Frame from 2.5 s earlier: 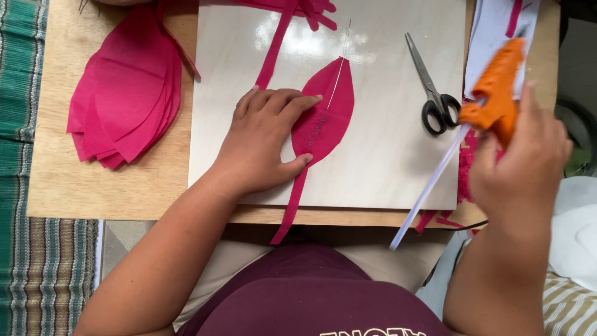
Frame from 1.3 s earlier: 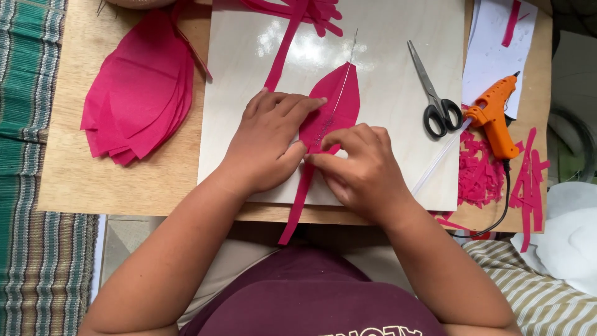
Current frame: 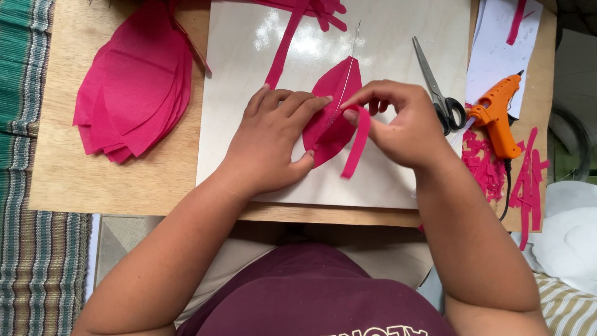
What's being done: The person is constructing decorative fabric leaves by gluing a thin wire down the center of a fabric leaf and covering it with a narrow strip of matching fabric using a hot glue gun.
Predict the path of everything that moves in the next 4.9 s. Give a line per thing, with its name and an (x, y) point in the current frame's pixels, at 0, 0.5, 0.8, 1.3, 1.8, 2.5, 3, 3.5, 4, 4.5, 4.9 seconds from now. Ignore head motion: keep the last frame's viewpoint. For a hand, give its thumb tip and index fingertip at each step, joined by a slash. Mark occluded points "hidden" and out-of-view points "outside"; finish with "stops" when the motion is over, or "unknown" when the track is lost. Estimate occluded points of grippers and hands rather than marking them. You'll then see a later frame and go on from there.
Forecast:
narrow pink fabric strip: (361, 121) (356, 89) (358, 78) (356, 78) (355, 79) (354, 80) (354, 79) (355, 79) (345, 86) stops
left hand: (315, 151)/(327, 101) (309, 152)/(315, 128) (306, 153)/(316, 134) (304, 152)/(314, 143) (305, 152)/(314, 144) (307, 153)/(314, 150) (305, 155)/(316, 147) (305, 154)/(315, 148) (302, 153)/(311, 149) (306, 151)/(316, 147) (307, 152)/(319, 143)
right hand: (343, 113)/(342, 109) (344, 96)/(344, 95) (346, 91)/(345, 90) (343, 92)/(344, 88) (342, 93)/(354, 92) (341, 94)/(356, 93) (342, 94)/(354, 91) (344, 93)/(361, 72) (331, 115)/(370, 84) (326, 125)/(365, 88) (323, 135)/(360, 92)

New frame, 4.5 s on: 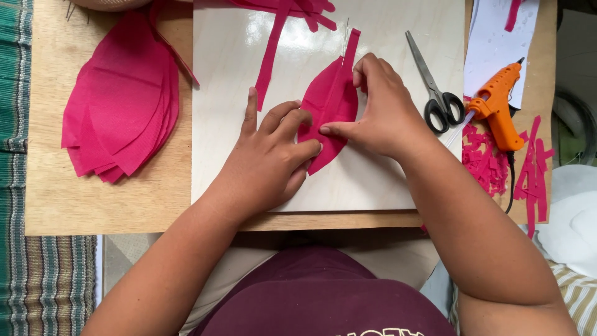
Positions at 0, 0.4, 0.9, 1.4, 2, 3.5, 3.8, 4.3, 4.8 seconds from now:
narrow pink fabric strip: (338, 91) (336, 91) (334, 93) (340, 102) (344, 101) (349, 97) (349, 95) stops
pink fabric leaf: (329, 112) (328, 114) (328, 115) (332, 123) stops
left hand: (302, 159)/(312, 154) (303, 159)/(315, 150) (302, 162)/(314, 152) (306, 169)/(304, 166) (308, 163)/(322, 137) (310, 161)/(323, 141) (308, 163)/(323, 141) (308, 166)/(320, 144) (307, 165)/(319, 147)
right hand: (321, 130)/(359, 91) (319, 140)/(354, 94) (319, 139)/(352, 96) (362, 76)/(373, 55) (368, 77)/(377, 76) (335, 107)/(371, 81) (332, 108)/(371, 83) (336, 107)/(367, 84) (339, 105)/(367, 84)

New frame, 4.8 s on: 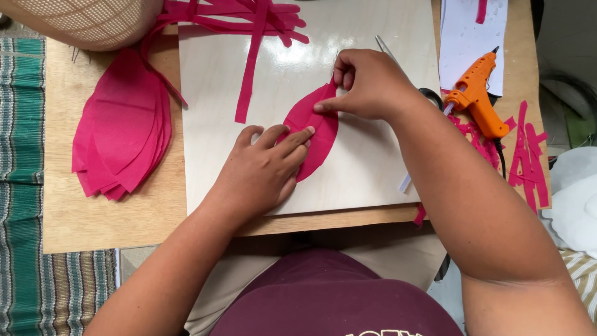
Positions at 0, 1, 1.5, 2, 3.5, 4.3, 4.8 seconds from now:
narrow pink fabric strip: (326, 98) (318, 109) (318, 110) (318, 110) hidden hidden hidden
left hand: (291, 170)/(300, 152) (291, 170)/(300, 152) (291, 170)/(301, 152) (291, 170)/(302, 151) (289, 171)/(290, 123) (294, 160)/(288, 149) (285, 160)/(294, 149)
right hand: (316, 111)/(340, 89) (322, 94)/(343, 87) (323, 90)/(342, 87) (324, 86)/(342, 85) (305, 171)/(306, 174) (343, 138)/(316, 121) (343, 139)/(316, 121)

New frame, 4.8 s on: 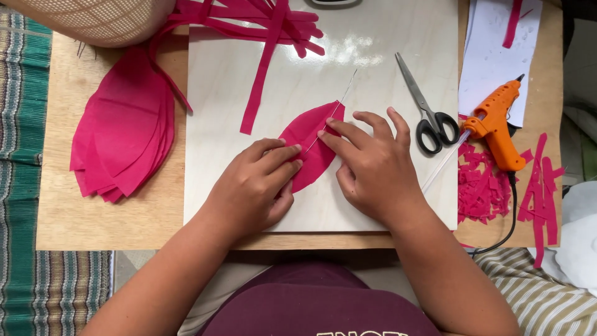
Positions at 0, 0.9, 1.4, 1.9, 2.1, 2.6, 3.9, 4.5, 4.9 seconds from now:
orange hot glue gun: (493, 119) (495, 115) (550, 102) (435, 151) (382, 161) (361, 161) (329, 136) (407, 189) (412, 190)
left hand: (290, 178)/(299, 167) (288, 178)/(299, 167) (286, 178)/(297, 169) (288, 179)/(296, 168) (295, 179)/(297, 169) (297, 180)/(299, 166) (423, 203)/(415, 226) (392, 150)/(404, 162) (398, 152)/(408, 166)
right hand: (352, 160)/(325, 139) (494, 145)/(520, 119) (538, 134)/(564, 110) (451, 175)/(435, 146) (400, 178)/(393, 198) (369, 176)/(373, 185) (393, 181)/(386, 174) (393, 179)/(418, 204) (397, 178)/(420, 202)

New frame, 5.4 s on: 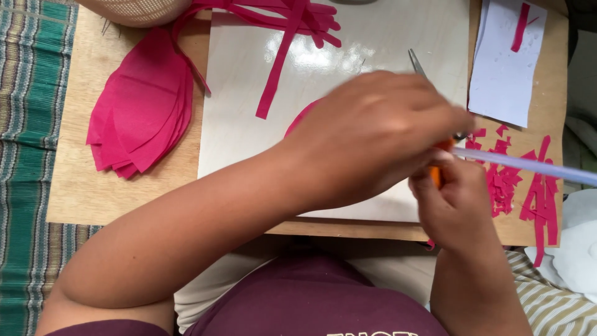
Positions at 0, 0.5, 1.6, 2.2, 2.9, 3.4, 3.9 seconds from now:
orange hot glue gun: (438, 163) (387, 144) (366, 149) (369, 151) (368, 149) (367, 143) (372, 144)
left hand: (418, 144)/(428, 139) (304, 175)/(302, 153) stops
right hand: (413, 162)/(415, 181) (405, 158)/(408, 184) (384, 163)/(390, 183) (385, 162)/(392, 182) (384, 161)/(395, 186) (380, 155)/(393, 181) (385, 157)/(395, 179)

